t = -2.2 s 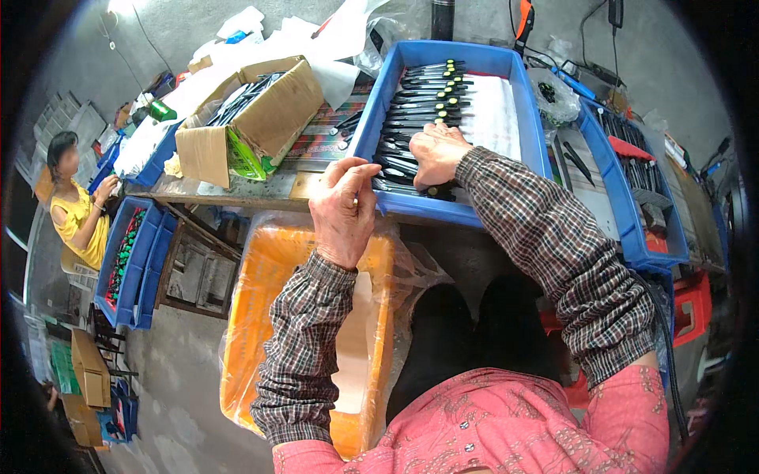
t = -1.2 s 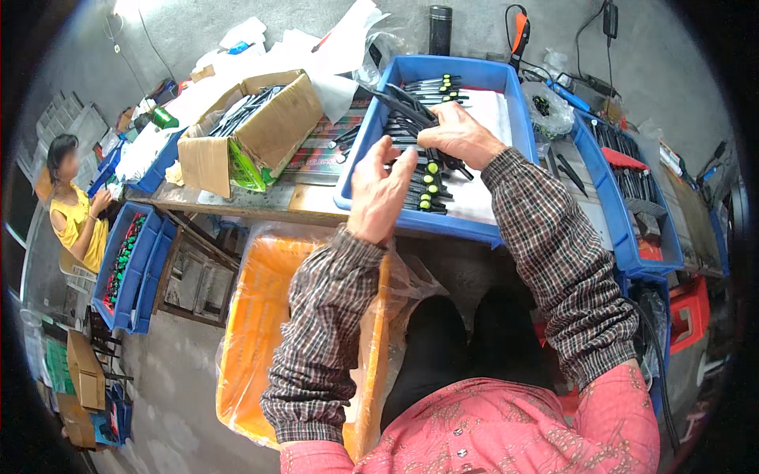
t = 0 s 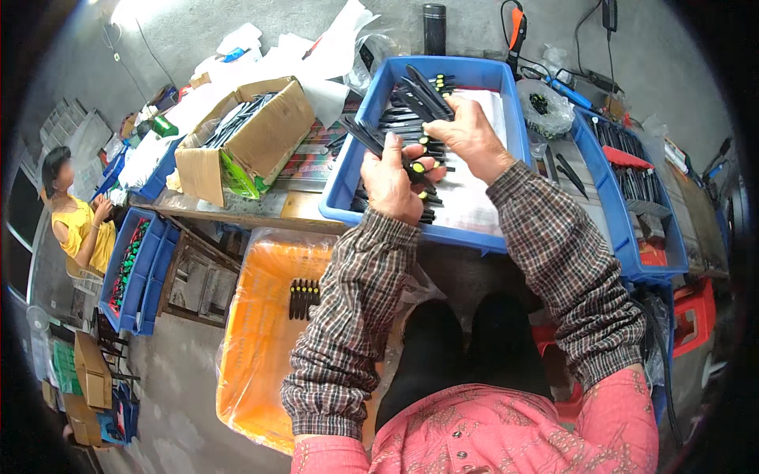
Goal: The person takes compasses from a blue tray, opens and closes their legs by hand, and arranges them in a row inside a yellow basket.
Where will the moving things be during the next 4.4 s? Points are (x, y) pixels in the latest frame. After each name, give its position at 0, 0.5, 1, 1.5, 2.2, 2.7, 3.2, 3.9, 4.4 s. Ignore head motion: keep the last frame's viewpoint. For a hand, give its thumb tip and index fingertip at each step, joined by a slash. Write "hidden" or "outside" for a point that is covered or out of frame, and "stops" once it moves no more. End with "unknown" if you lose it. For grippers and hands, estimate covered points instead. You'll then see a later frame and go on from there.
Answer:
black compass with yellow-green hinge: (395, 158) (355, 203) (367, 270) (379, 316) (398, 331) (394, 336) (402, 343) stops
black compass with yellow-green hinge: (372, 143) (326, 194) (342, 268) (344, 316) (357, 339) (351, 341) (359, 349) stops
bunch of black compasses: (431, 103) (403, 157) (399, 183) stops
left hand: (394, 133)/(402, 137) (353, 188)/(368, 194) (374, 278)/(376, 266) (381, 327)/(380, 322) (393, 337)/(400, 333) (390, 340)/(393, 337) (398, 351)/(401, 347) stops
right hand: (430, 129)/(429, 119) (415, 171)/(417, 158) (401, 186)/(409, 163) (382, 310)/(386, 308) (403, 323)/(405, 322) (407, 321)/(404, 315) (411, 330)/(416, 333) (413, 327)/(417, 329) (410, 326)/(412, 325)

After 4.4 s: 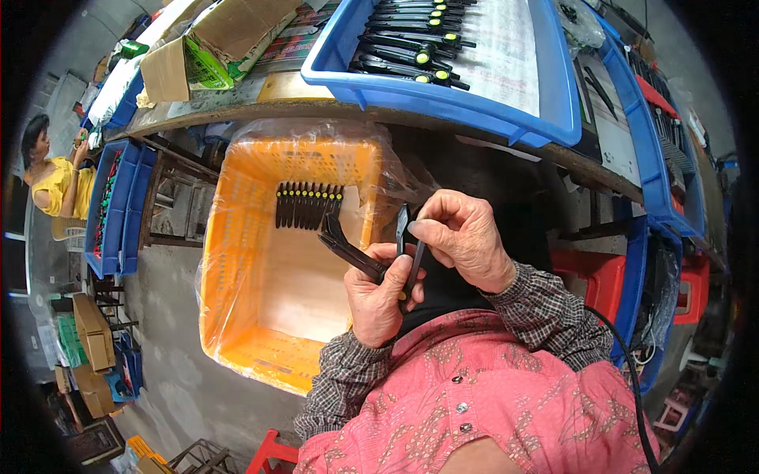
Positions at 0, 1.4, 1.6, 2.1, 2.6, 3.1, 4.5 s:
black compass with yellow-green hinge: (407, 251) (362, 263) (347, 251) (354, 256) (337, 235) (343, 210) (342, 210)
black compass with yellow-green hinge: (355, 255) (325, 265) (309, 263) (349, 278) hidden hidden (357, 208)
left hand: (403, 259)/(407, 253) (366, 272)/(361, 263) (342, 261)/(335, 248) (343, 263)/(345, 244) (335, 248)/(329, 241) (349, 222)/(338, 220) (358, 221)/(348, 203)
right hand: (417, 228)/(419, 228) (376, 274)/(373, 256) (367, 276)/(371, 272) (359, 253)/(369, 252) (378, 230)/(374, 221) (391, 221)/(390, 222) (394, 224)/(391, 222)

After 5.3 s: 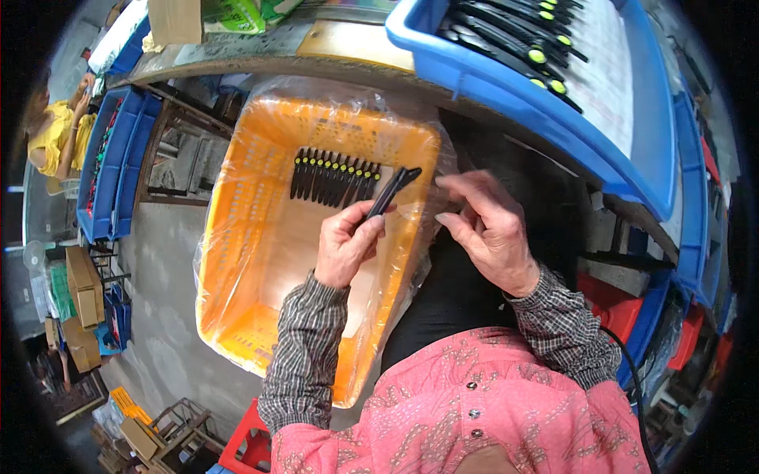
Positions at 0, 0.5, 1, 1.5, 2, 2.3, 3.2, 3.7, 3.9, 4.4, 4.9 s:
black compass with yellow-green hinge: (384, 199) (461, 253) (485, 274) (478, 274) (470, 278) (467, 280) (466, 283) (465, 284) (468, 288) (463, 283) (465, 290)
left hand: (378, 219)/(388, 207) (451, 273)/(466, 263) (468, 286)/(480, 283) (469, 289)/(473, 278) (459, 290)/(465, 286) (456, 290)/(462, 288) (453, 291)/(459, 289) (447, 284)/(463, 281) (454, 289)/(470, 291) (464, 289)/(462, 285) (460, 292)/(460, 288)
right hand: (445, 218)/(445, 187) (483, 248)/(472, 217) (494, 286)/(485, 254) (487, 268)/(490, 262) (476, 268)/(479, 265) (474, 269)/(477, 266) (472, 274)/(478, 269) (481, 264)/(476, 260) (485, 266)/(476, 258) (477, 268)/(479, 269) (480, 272)/(484, 276)

